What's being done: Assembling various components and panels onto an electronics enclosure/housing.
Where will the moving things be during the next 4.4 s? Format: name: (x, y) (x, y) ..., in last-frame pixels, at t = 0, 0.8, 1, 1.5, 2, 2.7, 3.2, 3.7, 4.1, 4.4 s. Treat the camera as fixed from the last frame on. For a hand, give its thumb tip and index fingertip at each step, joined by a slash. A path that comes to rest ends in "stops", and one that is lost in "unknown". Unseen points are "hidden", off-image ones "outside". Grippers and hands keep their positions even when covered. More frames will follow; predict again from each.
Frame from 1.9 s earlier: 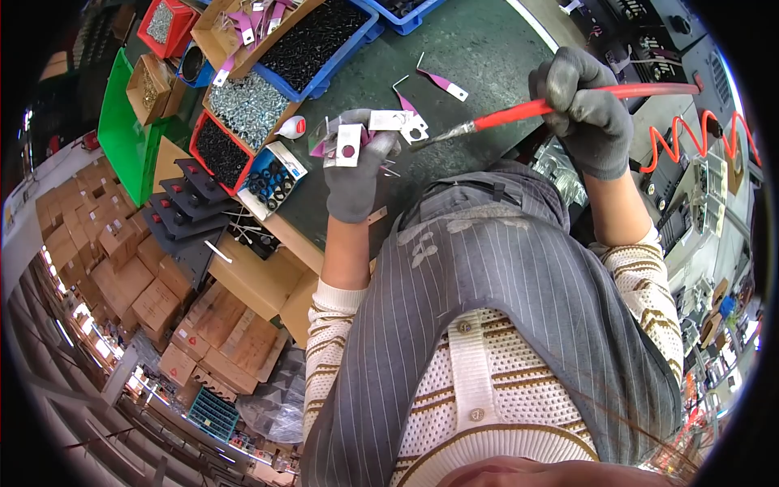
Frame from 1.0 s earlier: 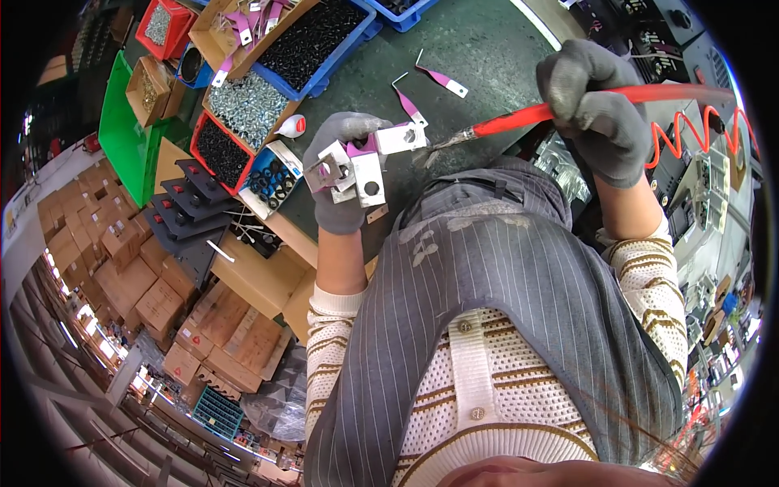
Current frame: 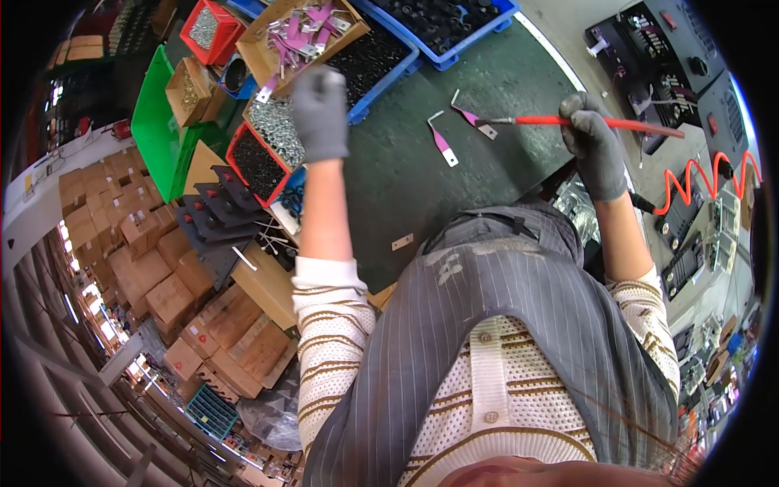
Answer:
red-handled brush: (578, 122) (576, 147) (587, 162) (605, 179) (614, 150) (584, 121) (603, 142) (611, 160) (610, 157) (588, 110)
pink and silver bent bracket: (442, 142) (435, 160) (436, 173) (449, 181) (430, 130) (447, 120) (403, 159) (413, 184) (399, 183) (400, 137)
pink and silver bent bracket: (472, 118) (472, 118) (472, 118) (472, 118) (472, 118) (460, 109) (439, 142) (453, 163) (441, 160) (433, 120)
left hand: (342, 74)/(330, 71) (425, 163)/(432, 154) (425, 172)/(425, 160) (440, 180)/(437, 166) (430, 137)/(427, 127) (461, 119)/(455, 114) (432, 152)/(428, 138) (444, 169)/(434, 150) (433, 163)/(424, 148) (419, 134)/(415, 117)
right hand: (582, 114)/(567, 109) (583, 141)/(565, 134) (595, 170)/(579, 168) (607, 193)/(596, 188) (602, 151)/(590, 150) (589, 105)/(569, 96) (614, 154)/(588, 142) (630, 172)/(613, 171) (628, 179)/(609, 174) (595, 117)/(576, 117)

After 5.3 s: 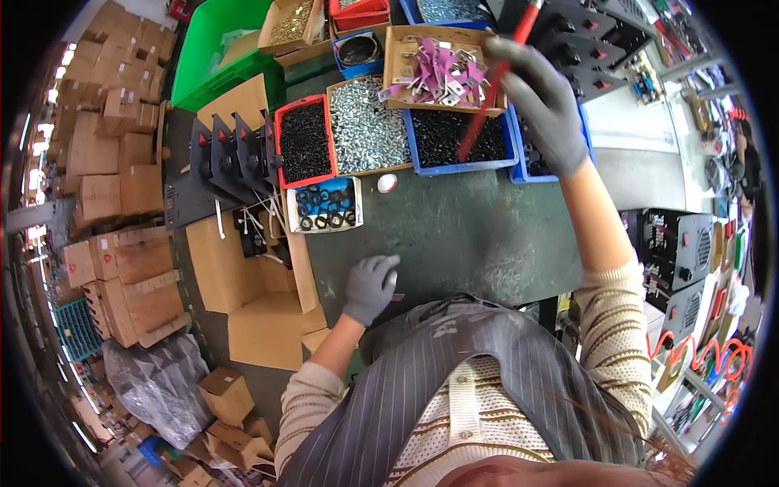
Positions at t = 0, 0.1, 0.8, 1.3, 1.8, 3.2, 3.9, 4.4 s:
red-handled brush: (502, 71) (497, 0) hidden hidden hidden (463, 85) hidden hidden
small flat metal plate: (389, 291) (389, 291) (389, 291) (389, 277) (400, 306) hidden hidden hidden
tape-wrapped black stool: (533, 335) (533, 335) (533, 335) (533, 335) (533, 335) (533, 335) (508, 329) (494, 320)
left hand: (399, 276)/(399, 260) (400, 289)/(399, 270) (381, 282)/(377, 267) (389, 288)/(383, 266) (400, 318)/(396, 313) (471, 253)/(484, 237) stops
right hand: (511, 79)/(498, 47) (477, 39)/(466, 16) (395, 36)/(392, 32) (405, 284)/(395, 253) (411, 319)/(404, 305) (529, 266)/(526, 267) (525, 348)/(529, 362) (479, 344)/(484, 358)

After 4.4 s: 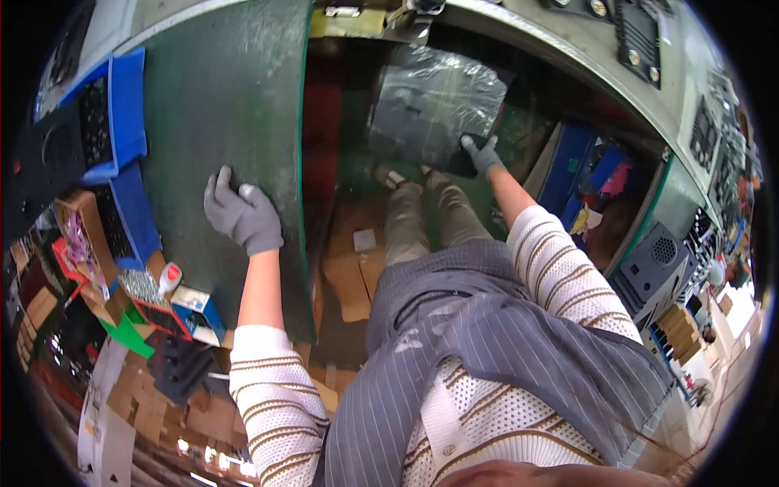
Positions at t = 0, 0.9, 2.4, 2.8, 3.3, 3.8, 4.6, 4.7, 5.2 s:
tape-wrapped black stool: (436, 107) (394, 168) hidden hidden hidden hidden hidden hidden hidden
black front panel with brass terminals: (639, 43) (639, 43) (639, 43) (636, 14) (638, 27) (645, 27) (642, 21) (649, 26) outside
left hand: (246, 185)/(227, 166) (253, 224)/(233, 211) (248, 184)/(234, 165) (234, 122)/(220, 102) (279, 4)/outside outside outside outside outside
right hand: (467, 136)/(498, 131) (391, 132)/(379, 113) (370, 114)/(363, 108) outside outside (666, 92)/(672, 106) (656, 84)/(667, 100) (663, 90)/(679, 93) (608, 34)/(621, 45)

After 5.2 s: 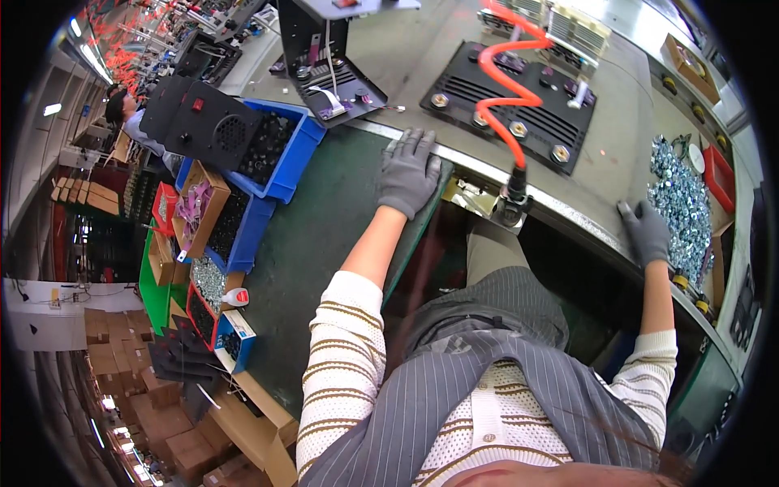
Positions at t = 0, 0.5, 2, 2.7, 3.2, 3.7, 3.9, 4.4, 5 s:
grey conveyor pallet board: (487, 85) (475, 93) (482, 122) (462, 102) stops
black electronics enclosure: (331, 55) (283, 44) (280, 32) (260, 48) (290, 32) stops
left hand: (438, 160)/(431, 134) (340, 88)/(320, 63) outside/(325, 11) (206, 65)/(195, 65) (423, 172)/(420, 146) (432, 179)/(433, 158) (432, 178)/(431, 159) (425, 174)/(424, 160) (442, 174)/(439, 164)
right hand: (625, 204)/(643, 215) (583, 177)/(601, 184) (582, 193)/(608, 205) (570, 185)/(581, 181) (635, 153)/(641, 145) (641, 169)/(638, 156) (658, 175)/(650, 172) (648, 149)/(634, 134) (610, 85)/(631, 74)

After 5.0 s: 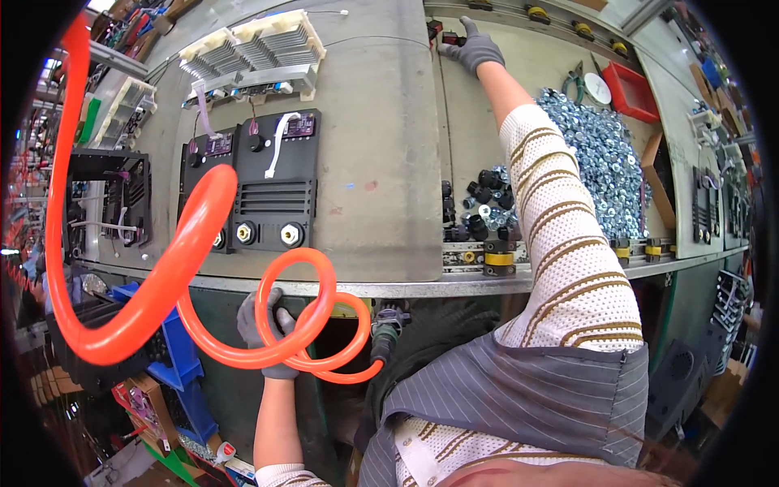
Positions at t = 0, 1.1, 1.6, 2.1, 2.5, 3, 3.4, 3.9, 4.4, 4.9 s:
red and black rocker switch: (450, 39) (441, 204) stops
black plastic cable gland: hidden hidden hidden (517, 168) (507, 194) (537, 181) (491, 217) stops
black plastic cable gland: hidden hidden hidden hidden hidden hidden (493, 192) (520, 152) (510, 173) (510, 173)
left hand: (286, 307)/(279, 295) (312, 299)/(298, 268) (320, 295)/(322, 266) (324, 299)/(326, 268) (329, 296)/(336, 267) (303, 294)/(313, 264) (299, 294)/(302, 260) (331, 297)/(336, 264) (298, 343)/(291, 322) (140, 419)/(144, 424)
right hand: (443, 49)/(468, 20) (484, 152)/(467, 130) (481, 189)/(478, 153) (510, 179)/(507, 157) (505, 199)/(505, 173) (515, 178)/(519, 168) (477, 161)/(475, 148) (511, 163)/(520, 154) (558, 155)/(545, 142) (580, 143)/(567, 125)

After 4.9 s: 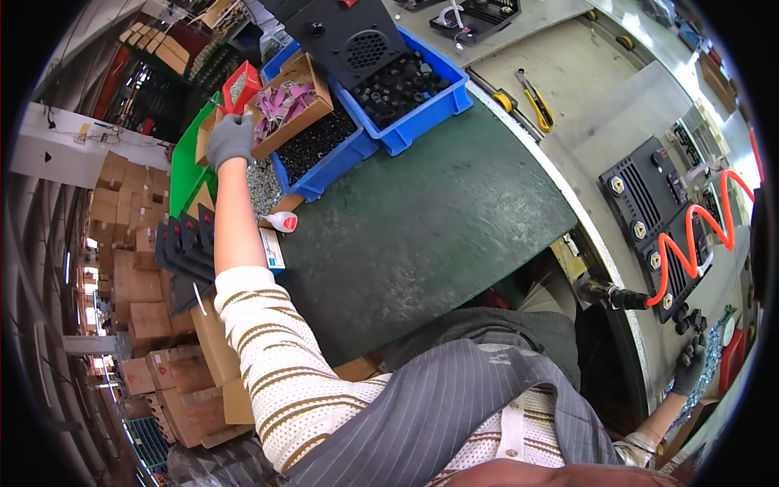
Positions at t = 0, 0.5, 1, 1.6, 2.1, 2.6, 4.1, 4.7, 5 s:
pink and silver bent bracket: hidden (241, 95) (492, 182) (619, 192) (661, 197) (671, 218) (652, 223) (660, 229) (660, 229)
pink and silver bent bracket: hidden hidden (472, 181) (590, 161) (630, 198) hidden hidden (577, 156) (604, 236)
left hand: (254, 109)/(245, 118) (252, 103)/(243, 111) (471, 194)/(476, 190) (587, 175)/(583, 175) (635, 186)/(625, 168) (637, 205)/(634, 183) (667, 195)/(664, 187) (577, 173)/(577, 166) (598, 234)/(594, 230)
right hand: (699, 349)/(703, 333) (701, 351)/(704, 339) (708, 344)/(706, 333) (702, 346)/(701, 334) (668, 267)/(673, 245) (639, 231)/(638, 215) (648, 218)/(650, 213) (640, 219)/(650, 221) (682, 240)/(678, 227)

